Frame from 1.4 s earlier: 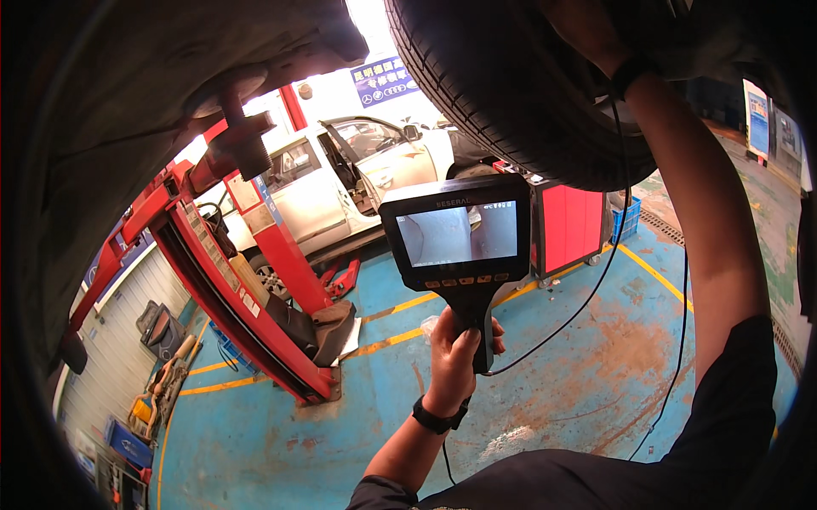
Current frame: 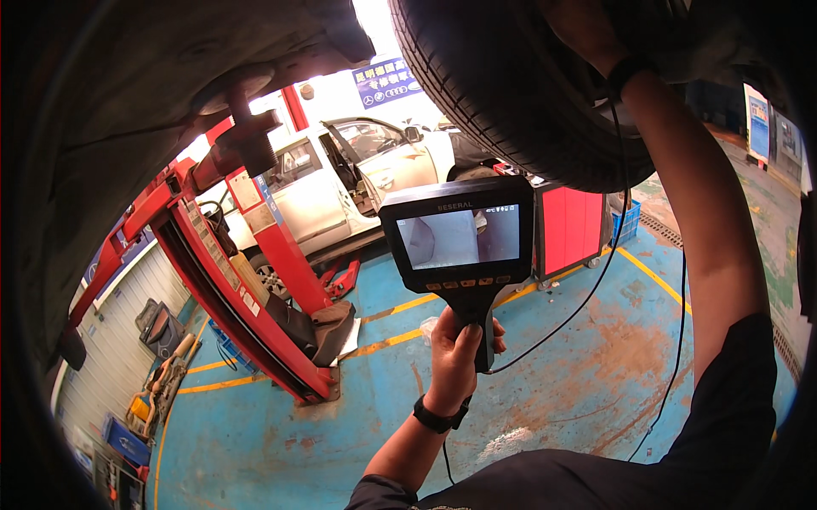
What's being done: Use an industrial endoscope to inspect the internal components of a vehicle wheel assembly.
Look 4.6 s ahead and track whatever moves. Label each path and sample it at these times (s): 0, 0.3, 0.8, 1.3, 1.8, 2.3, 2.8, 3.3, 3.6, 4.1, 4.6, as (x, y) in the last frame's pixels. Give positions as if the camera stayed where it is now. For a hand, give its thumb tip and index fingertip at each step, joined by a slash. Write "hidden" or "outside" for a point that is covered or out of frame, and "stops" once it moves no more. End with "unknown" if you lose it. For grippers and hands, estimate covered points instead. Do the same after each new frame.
black handheld endoscope monitor: (462, 252) (459, 253) (454, 255) (457, 254) (461, 251) (455, 253) (432, 249) (438, 242) (433, 247) (472, 236) (482, 230)
black endoscope probe cable: (625, 204) (625, 203) (624, 204) (628, 202) (632, 203) (634, 245) (625, 268) (633, 274) (621, 270) (640, 205) (645, 190)
left hand: (472, 322)/(484, 307) (470, 322)/(482, 308) (468, 324)/(480, 309) (470, 322)/(482, 309) (472, 321)/(485, 307) (472, 316)/(485, 305) (452, 318)/(465, 307) (459, 314)/(472, 303) (453, 316)/(465, 305) (482, 309)/(490, 295) (490, 304)/(498, 292)
right hand: outside outside outside outside outside (562, 2)/outside outside outside outside outside outside

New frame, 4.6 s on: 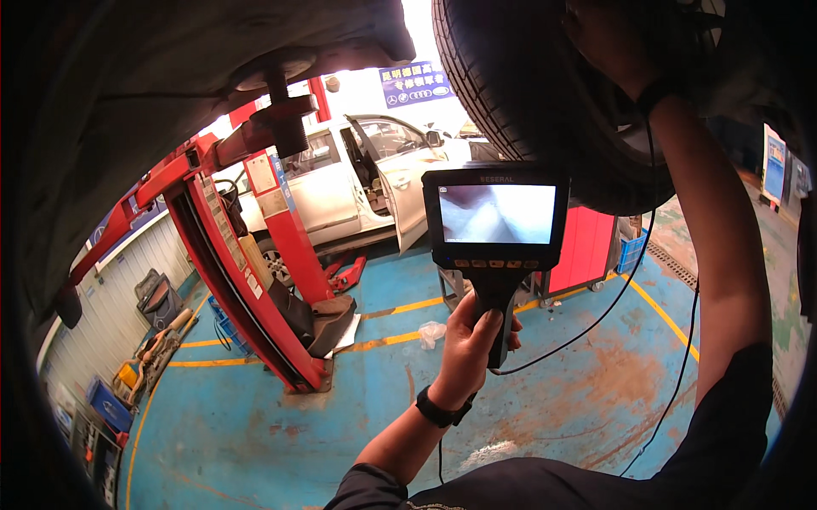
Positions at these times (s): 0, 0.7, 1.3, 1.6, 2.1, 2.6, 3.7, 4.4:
black handheld endoscope monitor: (495, 236) (494, 237) (479, 256) (483, 270) (487, 276) (493, 278) (490, 288) (493, 287)
black endoscope probe cable: (654, 214) (651, 216) (648, 221) (652, 222) (649, 228) (651, 231) (652, 240) (657, 242)
left hand: (495, 307)/(504, 297) (493, 307)/(503, 300) (482, 323)/(495, 317) (486, 335)/(498, 326) (490, 341)/(500, 333) (492, 340)/(502, 338) (491, 349)/(504, 346) (494, 347)/(505, 345)
right hand: (571, 15)/(582, 16) (571, 20)/(582, 19) (570, 26)/(581, 26) (569, 27)/(580, 25) (567, 32)/(579, 31) (566, 30)/(579, 31) (569, 32)/(580, 33) (572, 34)/(582, 31)

